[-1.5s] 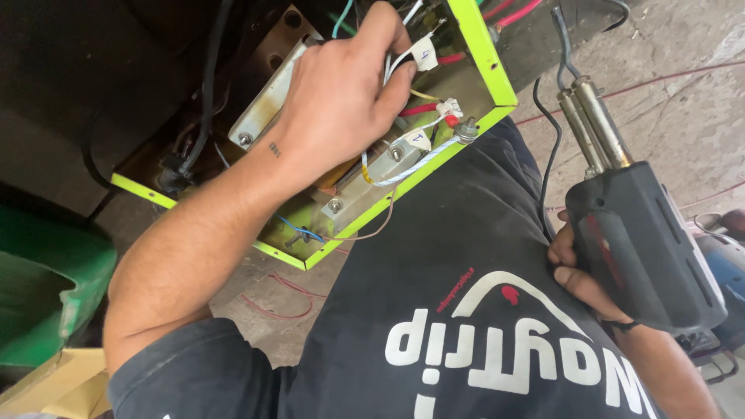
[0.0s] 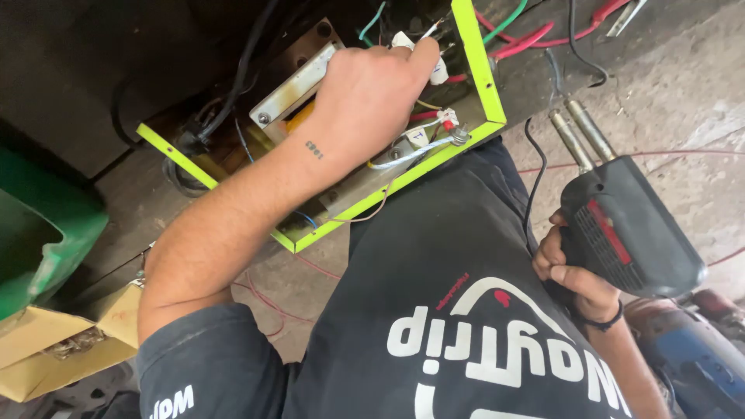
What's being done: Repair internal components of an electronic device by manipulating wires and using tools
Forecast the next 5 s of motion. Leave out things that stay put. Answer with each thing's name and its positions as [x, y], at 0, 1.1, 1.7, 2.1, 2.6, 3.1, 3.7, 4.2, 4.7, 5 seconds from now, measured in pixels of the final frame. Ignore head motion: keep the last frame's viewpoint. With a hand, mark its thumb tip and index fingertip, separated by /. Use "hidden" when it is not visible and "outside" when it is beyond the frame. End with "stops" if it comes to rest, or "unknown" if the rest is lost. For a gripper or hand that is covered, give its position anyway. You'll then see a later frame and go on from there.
black soldering gun: [625, 219] [617, 207] [626, 205] [621, 201] [635, 214] [637, 239] [693, 140] outside outside outside
left hand: [376, 90]/[402, 78] [387, 78]/[400, 91] [383, 85]/[395, 92] [390, 80]/[395, 87] [420, 79]/[390, 90] [390, 100]/[408, 69] [405, 109]/[429, 68] [327, 173]/[323, 166] [338, 157]/[322, 140] [337, 157]/[336, 133]
right hand: [557, 270]/[555, 221] [558, 266]/[552, 216] [565, 264]/[559, 214] [562, 260]/[555, 213] [567, 268]/[566, 218] [562, 284]/[568, 232] [639, 165]/[640, 160] outside outside outside

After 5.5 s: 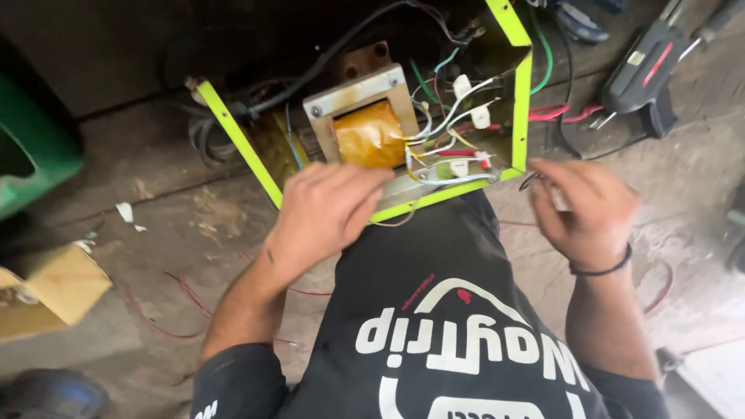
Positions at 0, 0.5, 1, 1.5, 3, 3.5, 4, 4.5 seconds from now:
blue-handled cutting pliers: [579, 19] [579, 19] [579, 19] [579, 19] [579, 19] [579, 19] [579, 19] [579, 0]
thin white wire with tag: [440, 149] [440, 149] [440, 149] [440, 149] [452, 148] [448, 143] [461, 135] [469, 128]
left hand: [378, 187]/[388, 177] [360, 191]/[368, 187] [359, 192]/[367, 187] [370, 186]/[374, 181] [457, 159]/[458, 151] [450, 156]/[454, 141] [462, 150]/[478, 132] [467, 143]/[479, 128]
right hand: [545, 171]/[542, 157] [509, 115]/[471, 115] [504, 124]/[466, 122] [547, 191]/[540, 183] [585, 47]/[573, 51] [458, 145]/[455, 138] [590, 16]/outside [575, 14]/outside

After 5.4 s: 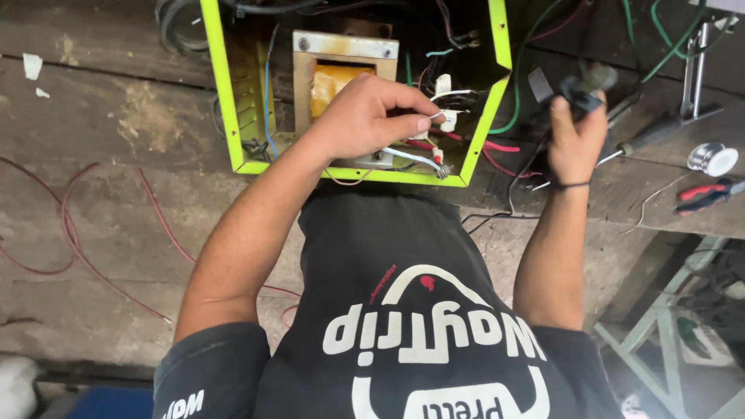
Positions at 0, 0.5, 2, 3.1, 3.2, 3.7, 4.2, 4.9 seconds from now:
blue-handled cutting pliers: [584, 90] [588, 153] [202, 111] [210, 114] [212, 115] [221, 118] [252, 116] [256, 117]
left hand: [428, 122]/[440, 118] [427, 122]/[441, 120] [425, 123]/[432, 129] [422, 122]/[423, 134] stops
right hand: [560, 99]/[579, 83] [609, 143]/[676, 93] [525, 53]/[511, 38] [517, 57]/[496, 31] [515, 57]/[496, 31] [516, 63]/[486, 23] [519, 67]/[496, 39] [519, 67]/[474, 26]

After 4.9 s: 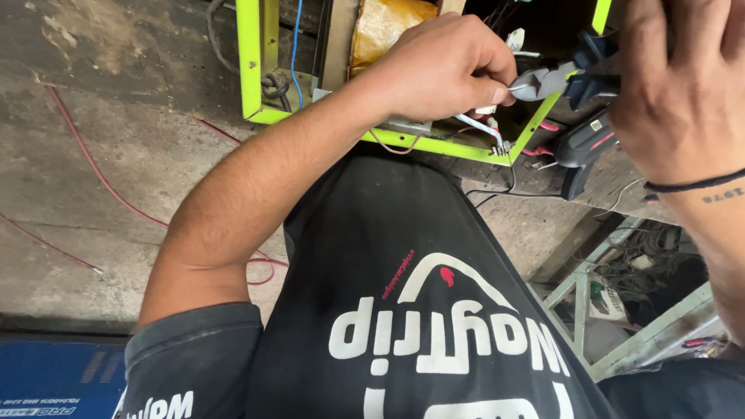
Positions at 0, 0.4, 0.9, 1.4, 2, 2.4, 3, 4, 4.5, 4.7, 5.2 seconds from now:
left hand: [506, 95]/[501, 101] [499, 90]/[503, 101] [505, 94]/[490, 104] [504, 94]/[487, 106] [502, 93]/[488, 106] [502, 92]/[488, 104] [503, 94]/[495, 103] [505, 90]/[501, 100] [510, 93]/[491, 101] stops
right hand: [676, 38]/outside [670, 41]/outside [658, 35]/outside [652, 35]/outside [647, 37]/[637, 26] [649, 36]/[634, 4] [635, 24]/[648, 41] [686, 33]/[657, 9] [664, 22]/[652, 4] [657, 28]/[652, 18] [662, 29]/[654, 14]

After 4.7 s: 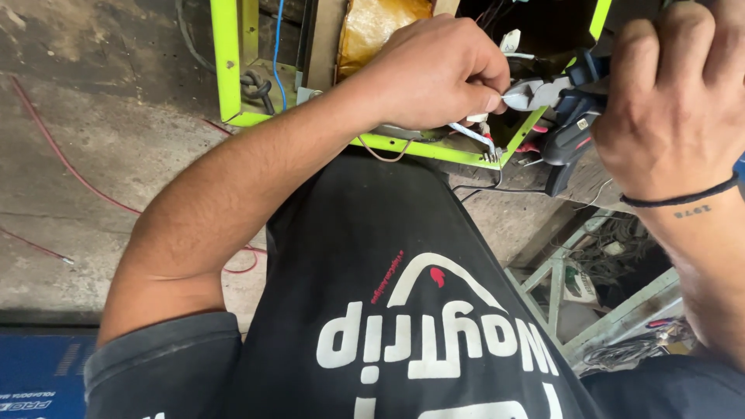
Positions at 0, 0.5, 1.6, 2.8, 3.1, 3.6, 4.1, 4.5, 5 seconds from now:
blue-handled cutting pliers: [576, 90] [574, 90] [576, 90] [583, 217] [519, 214] [506, 202] [515, 186] [517, 196] hidden
thin white wire with tag: [504, 97] [502, 97] [504, 97] [506, 126] [493, 129] [544, 122] [529, 122] [533, 100] [524, 95]
left hand: [501, 105]/[481, 111] [496, 100]/[479, 112] [499, 102]/[476, 107] [511, 120]/[519, 132] [484, 100]/[510, 127] [541, 141]/[539, 125] [542, 111]/[538, 114] [540, 102]/[536, 99] [515, 100]/[512, 107]
right hand: [652, 50]/[646, 37] [657, 53]/[649, 35] [669, 53]/[651, 32] [534, 230]/[538, 194] [498, 246]/[482, 204] [491, 229]/[479, 208] [499, 223]/[486, 189] [483, 226]/[488, 188] unknown

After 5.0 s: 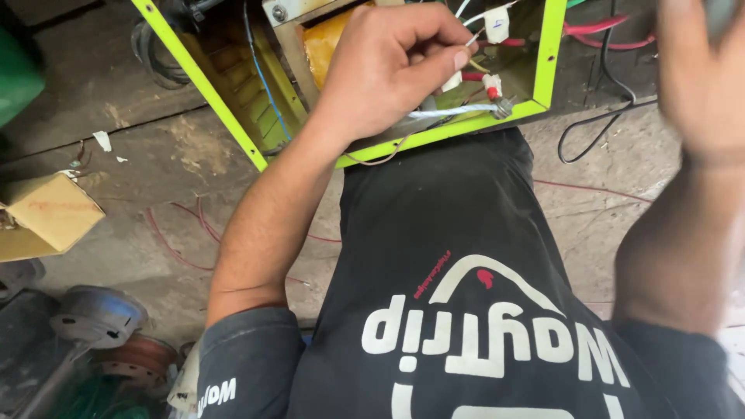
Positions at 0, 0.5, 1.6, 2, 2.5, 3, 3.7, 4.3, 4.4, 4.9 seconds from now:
thin white wire with tag: [470, 43] [471, 49] [444, 58] [448, 59] [453, 52] [447, 65] [438, 72] [445, 54] [455, 39] [452, 45]
left hand: [465, 54]/[462, 64] [462, 54]/[464, 62] [428, 57]/[430, 74] [432, 59]/[431, 73] [444, 62]/[440, 66] [441, 59]/[433, 63] [428, 72]/[420, 76] [448, 59]/[434, 57] [455, 57]/[441, 54] [452, 56]/[455, 61]

